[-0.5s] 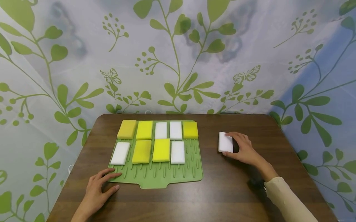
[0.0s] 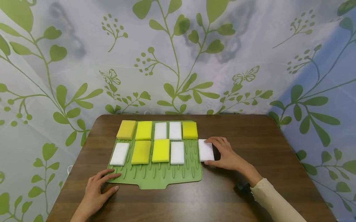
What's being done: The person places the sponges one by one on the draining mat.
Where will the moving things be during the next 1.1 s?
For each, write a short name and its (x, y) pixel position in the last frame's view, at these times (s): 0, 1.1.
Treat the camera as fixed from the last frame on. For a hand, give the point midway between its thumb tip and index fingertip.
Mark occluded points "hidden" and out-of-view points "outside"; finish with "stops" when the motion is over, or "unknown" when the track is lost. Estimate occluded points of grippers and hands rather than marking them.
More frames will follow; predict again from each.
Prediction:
white sponge: (206, 150) (193, 152)
right hand: (208, 153) (194, 155)

